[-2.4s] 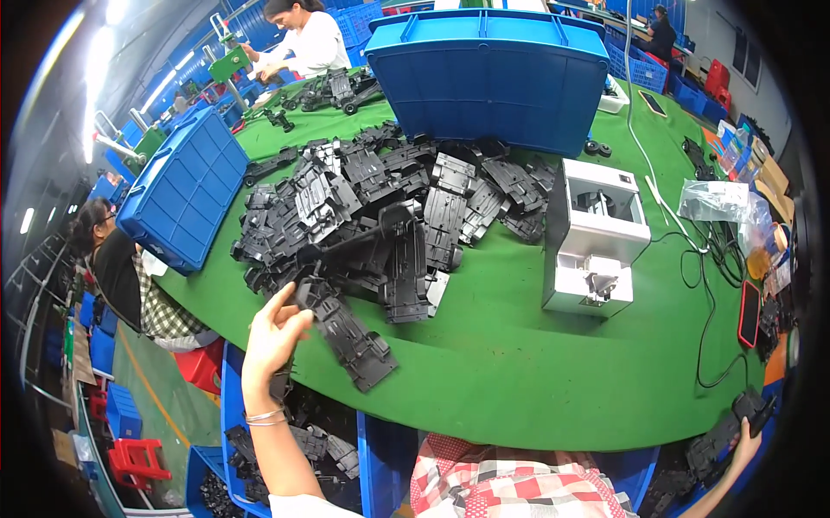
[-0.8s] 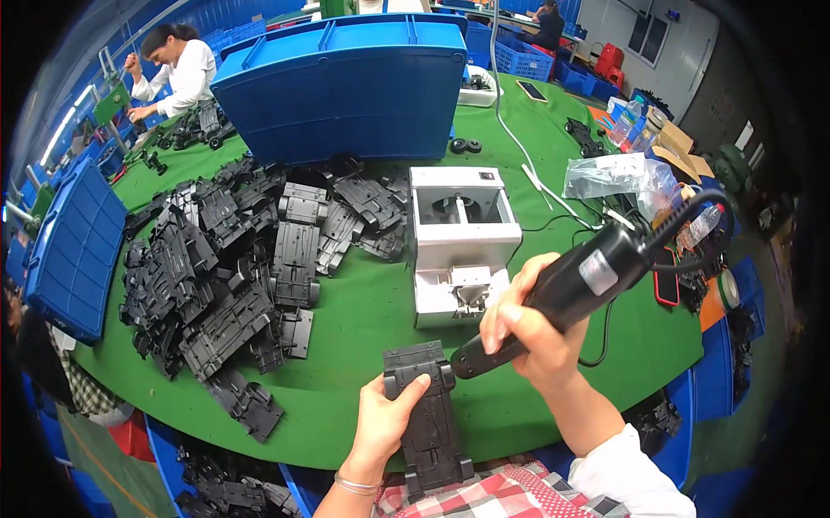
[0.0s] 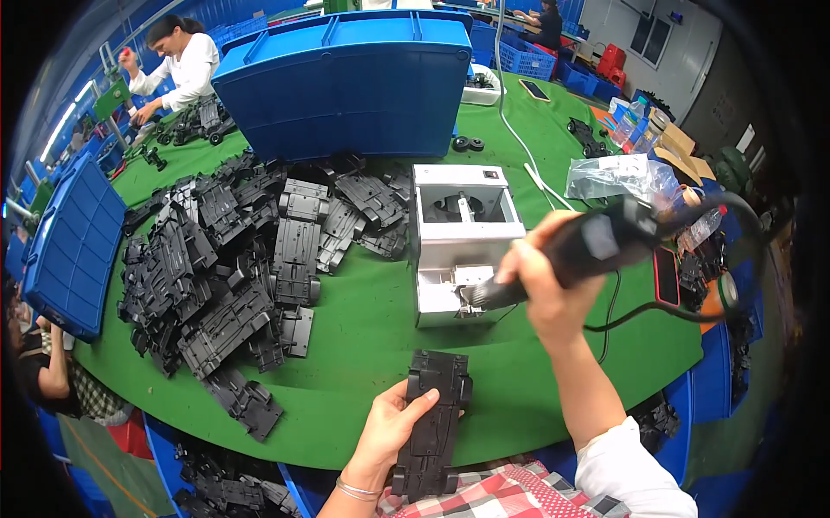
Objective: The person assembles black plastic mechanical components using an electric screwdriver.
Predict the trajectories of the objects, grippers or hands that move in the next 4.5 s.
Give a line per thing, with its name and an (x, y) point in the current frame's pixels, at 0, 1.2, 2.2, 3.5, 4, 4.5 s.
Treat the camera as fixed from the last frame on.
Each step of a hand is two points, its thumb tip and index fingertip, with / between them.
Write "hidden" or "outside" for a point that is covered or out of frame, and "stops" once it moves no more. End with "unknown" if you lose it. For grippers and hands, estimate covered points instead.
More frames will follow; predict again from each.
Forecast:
black electric screwdriver: (571, 255) (602, 269) (551, 386) (549, 403) (595, 333) hidden
black plastic toy car chassis: (432, 425) (450, 445) (381, 379) (383, 366) (534, 390) hidden
black plastic toy car chassis: (227, 329) (227, 329) (227, 329) (227, 329) (227, 329) (220, 295)
left hand: (436, 392)/(443, 386) (452, 479)/(461, 463) (426, 410)/(425, 387) (437, 398)/(437, 384) (511, 444)/(499, 420) (226, 326)/(198, 261)
right hand: (528, 248)/(550, 228) (545, 275)/(568, 243) (472, 417)/(491, 385) (467, 428)/(481, 401) (560, 385)/(578, 335) unknown

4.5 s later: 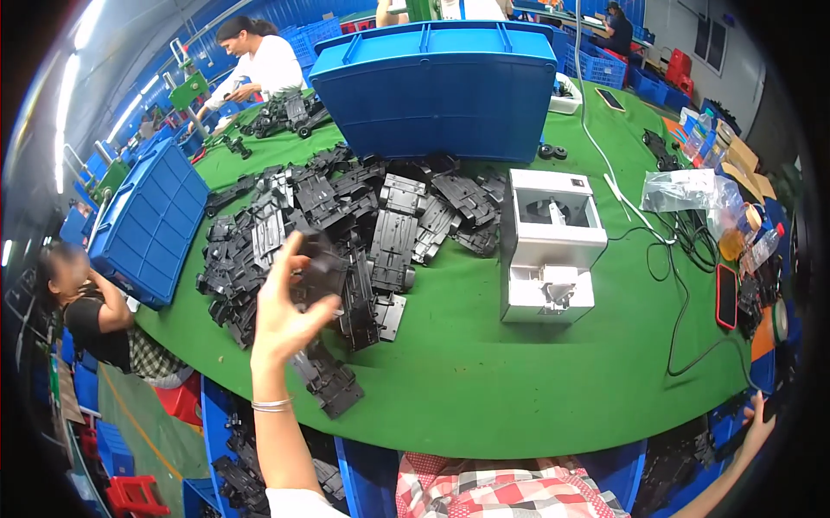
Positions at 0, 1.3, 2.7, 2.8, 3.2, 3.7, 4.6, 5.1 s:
black electric screwdriver: hidden (718, 315) (633, 347) (632, 344) (647, 252) (641, 254) (603, 371) (644, 266)
black plastic toy car chassis: (319, 275) (466, 421) (507, 425) (504, 427) (504, 427) (499, 426) (505, 445) (486, 420)
left hand: (323, 303)/(300, 241) (489, 384)/(492, 371) (519, 381)/(522, 374) (520, 382)/(523, 376) (520, 387)/(525, 382) (516, 384)/(520, 382) (524, 398)/(530, 394) (497, 467)/(511, 431)

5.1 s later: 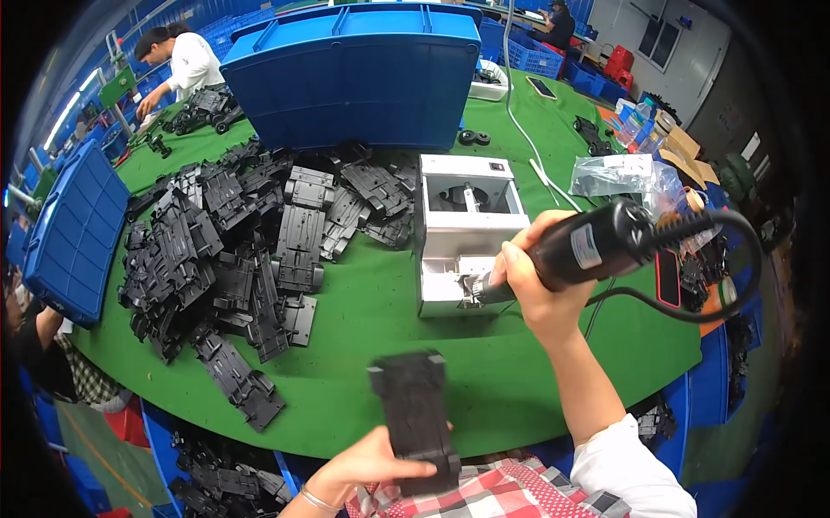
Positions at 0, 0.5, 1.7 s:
black electric screwdriver: (571, 254) (566, 339) (566, 317)
black plastic toy car chassis: (415, 421) (391, 363) (388, 348)
left hand: (435, 469)/(443, 430) (425, 391)/(421, 375) (422, 376)/(428, 373)
right hand: (505, 252)/(535, 229) (491, 365)/(519, 329) (495, 345)/(518, 307)

